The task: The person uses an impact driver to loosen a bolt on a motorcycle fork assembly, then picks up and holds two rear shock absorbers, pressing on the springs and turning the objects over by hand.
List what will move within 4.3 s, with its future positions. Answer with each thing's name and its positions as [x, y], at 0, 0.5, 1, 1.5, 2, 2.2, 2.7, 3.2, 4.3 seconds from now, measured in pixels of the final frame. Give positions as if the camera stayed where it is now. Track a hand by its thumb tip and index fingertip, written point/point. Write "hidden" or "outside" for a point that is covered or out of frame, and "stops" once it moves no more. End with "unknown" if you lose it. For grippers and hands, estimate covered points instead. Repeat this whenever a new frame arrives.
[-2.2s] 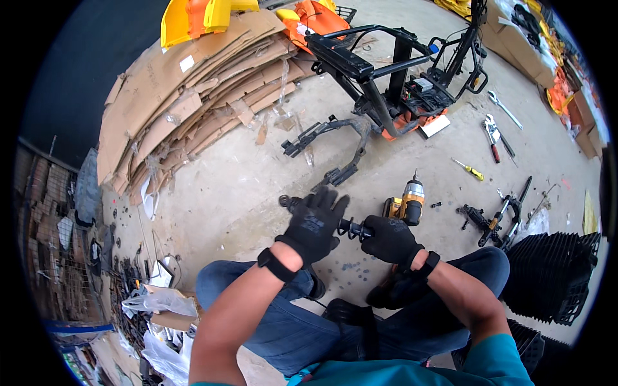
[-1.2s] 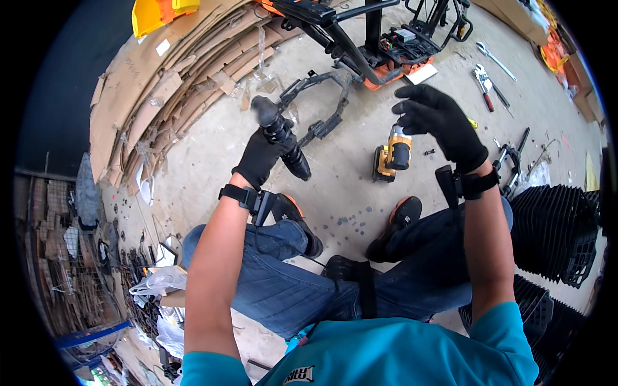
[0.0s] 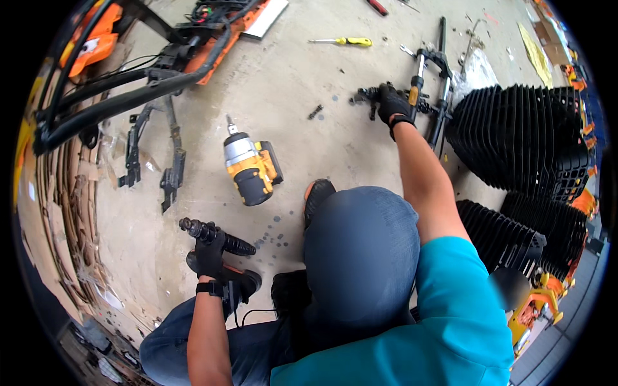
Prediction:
black coil-spring shock absorber: [220, 239] [224, 239] [221, 244] [222, 242] [152, 235] [85, 288] [94, 360] [99, 344] [122, 304]
black coil-spring shock absorber: [388, 97] [391, 115] [389, 109] [365, 138] [401, 73] outside [106, 244] [143, 223] [145, 235]
left hand: [220, 232]/[213, 222] [227, 230]/[219, 221] [222, 232]/[216, 224] [223, 234]/[216, 225] [148, 228]/[141, 213] [88, 295]/[68, 260] unknown
right hand: [383, 103]/[382, 87] [380, 124]/[394, 134] [373, 106]/[371, 112] [354, 146]/[352, 152] [425, 168]/[418, 102] [433, 327]/[459, 101] [199, 331]/[117, 265] [206, 314]/[177, 275] [184, 336]/[160, 300]

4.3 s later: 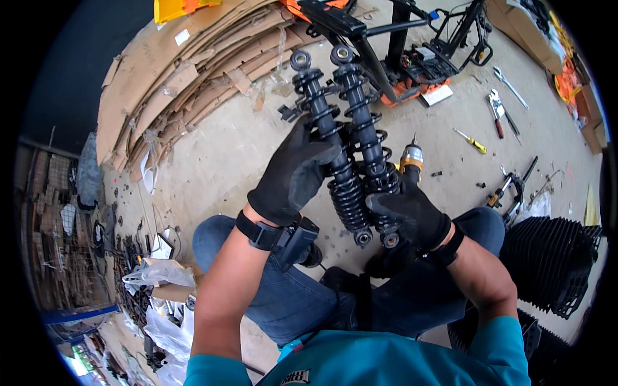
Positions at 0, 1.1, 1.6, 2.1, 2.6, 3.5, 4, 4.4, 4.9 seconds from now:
black coil-spring shock absorber: [332, 148] [328, 149] [331, 148] [327, 147] [319, 147] [302, 161] [302, 179] [307, 177] [303, 189]
black coil-spring shock absorber: [366, 140] [380, 141] [374, 147] [376, 137] [362, 142] [356, 172] [328, 207] [336, 202] [380, 205]
left hand: [328, 136]/[335, 112] [322, 128]/[331, 119] [316, 124]/[338, 122] [309, 120]/[336, 122] [312, 125]/[330, 125] [316, 166]/[305, 155] [305, 183]/[301, 175] [317, 180]/[311, 169] [316, 195]/[316, 189]
right hand: [371, 199]/[355, 174] [382, 176]/[362, 164] [376, 204]/[364, 174] [374, 189]/[362, 167] [363, 209]/[357, 170] [353, 192]/[357, 177] [332, 205]/[332, 185] [332, 203]/[333, 185] [386, 209]/[387, 200]

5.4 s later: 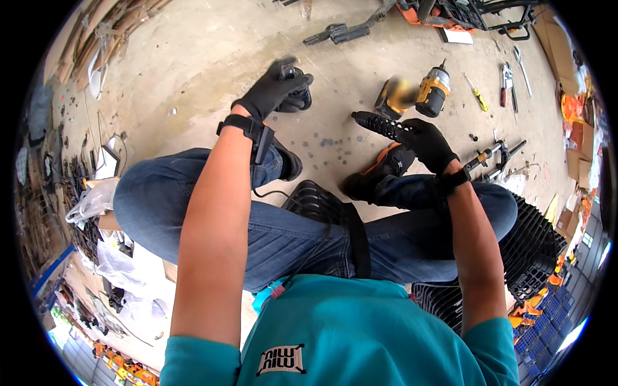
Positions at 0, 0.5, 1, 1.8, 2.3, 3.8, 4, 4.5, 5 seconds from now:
black coil-spring shock absorber: [295, 90] [305, 86] [283, 107] [283, 109] [284, 111] [270, 109] [271, 110] [287, 112] [318, 46]
black coil-spring shock absorber: [394, 130] [391, 140] [395, 138] [395, 135] [398, 139] [394, 134] [395, 135] [385, 131] [383, 104]
left hand: [309, 77]/[299, 66] [324, 80]/[314, 81] [293, 99]/[291, 98] [264, 87]/[274, 102] [273, 90]/[281, 105] [251, 77]/[262, 100] [261, 90]/[265, 102] [280, 126]/[286, 106] [199, 96]/[251, 60]
right hand: [401, 134]/[403, 131] [393, 147]/[400, 143] [396, 140]/[403, 136] [398, 147]/[403, 138] [403, 155]/[405, 142] [395, 145]/[393, 131] [394, 144]/[387, 128] [387, 139]/[380, 128] [382, 105]/[379, 99]

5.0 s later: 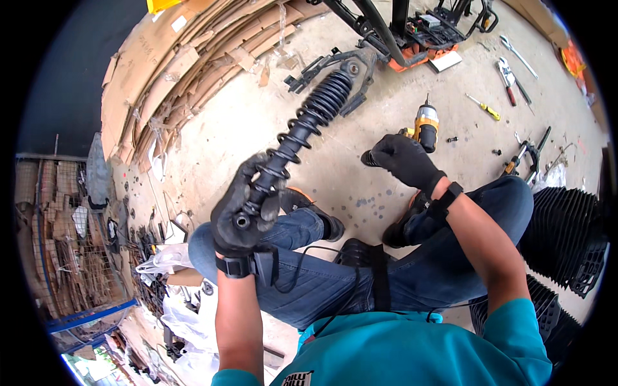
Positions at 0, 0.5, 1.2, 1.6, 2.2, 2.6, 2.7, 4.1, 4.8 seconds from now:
black coil-spring shock absorber: [297, 137] [335, 180] [311, 178] [311, 178] [312, 169] [310, 144] [308, 143] [290, 160] [291, 158]
black coil-spring shock absorber: [380, 157] [389, 167] [393, 180] [388, 183] [392, 188] [385, 198] [384, 200] [370, 188] [369, 190]
left hand: [235, 181]/[264, 155] [258, 226]/[291, 195] [192, 199]/[252, 173] [202, 185]/[255, 168] [260, 182]/[273, 149] [268, 147]/[281, 122] [264, 140]/[287, 118] [239, 149]/[260, 147] [248, 146]/[273, 146]
right hand: [378, 159]/[377, 154] [398, 152]/[385, 106] [387, 165]/[382, 145] [389, 175]/[383, 151] [387, 176]/[384, 160] [395, 169]/[384, 165] [399, 181]/[381, 163] [369, 195]/[375, 191] [369, 185]/[370, 183]

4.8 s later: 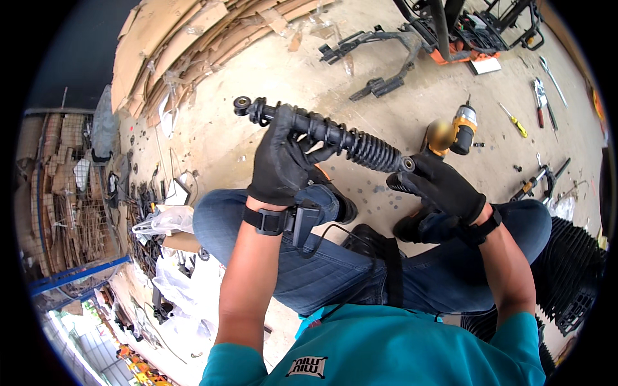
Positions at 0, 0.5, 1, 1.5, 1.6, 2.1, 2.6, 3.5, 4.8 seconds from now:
black coil-spring shock absorber: [326, 132] [334, 130] [339, 132] [338, 135] [339, 135] [335, 139] [329, 139] [325, 144] [316, 149]
black coil-spring shock absorber: [402, 181] hidden hidden hidden hidden hidden hidden hidden [433, 139]
left hand: [281, 111]/[309, 115] [298, 115]/[320, 105] [323, 130]/[326, 101] [332, 132]/[332, 107] [335, 134]/[336, 108] [322, 123]/[336, 111] [284, 113]/[310, 114] [275, 111]/[308, 111] [303, 119]/[318, 125]
right hand: [404, 177]/[404, 175] [405, 184]/[405, 182] [405, 187]/[405, 182] [398, 193]/[399, 187] [398, 194]/[399, 188] [397, 196]/[401, 189] [395, 194]/[400, 190] [397, 199]/[397, 189] [486, 125]/[472, 115]

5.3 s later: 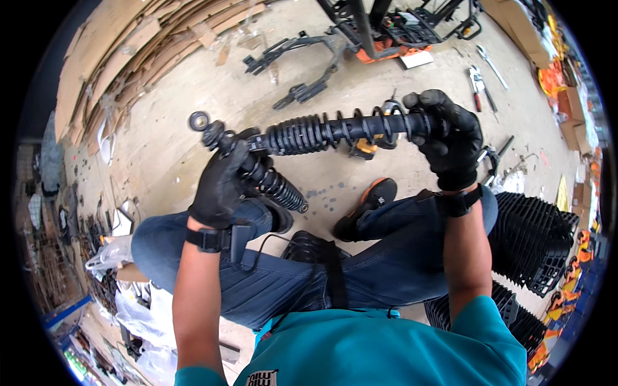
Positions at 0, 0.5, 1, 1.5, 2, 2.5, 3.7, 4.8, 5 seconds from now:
black coil-spring shock absorber: [253, 167] [235, 159] [196, 171] [182, 178] [186, 174] [194, 161] [160, 144] [138, 115] [148, 120]
black coil-spring shock absorber: [350, 128] [332, 122] [320, 125] [309, 124] [317, 122] [310, 121] [313, 138] [302, 131] [307, 135]
left hand: [240, 142]/[260, 135] [214, 135]/[234, 120] [157, 159]/[187, 114] [120, 165]/[155, 127] [139, 155]/[169, 122] [168, 134]/[197, 114] [156, 104]/[185, 46] [129, 74]/[161, 36] [138, 74]/[174, 39]
right hand: [451, 109]/[422, 97] [440, 95]/[393, 99] [414, 109]/[382, 118] [408, 108]/[378, 122] [415, 110]/[385, 120] [427, 104]/[388, 112] [365, 137]/[333, 151] [380, 155]/[357, 185] [378, 158]/[355, 187]

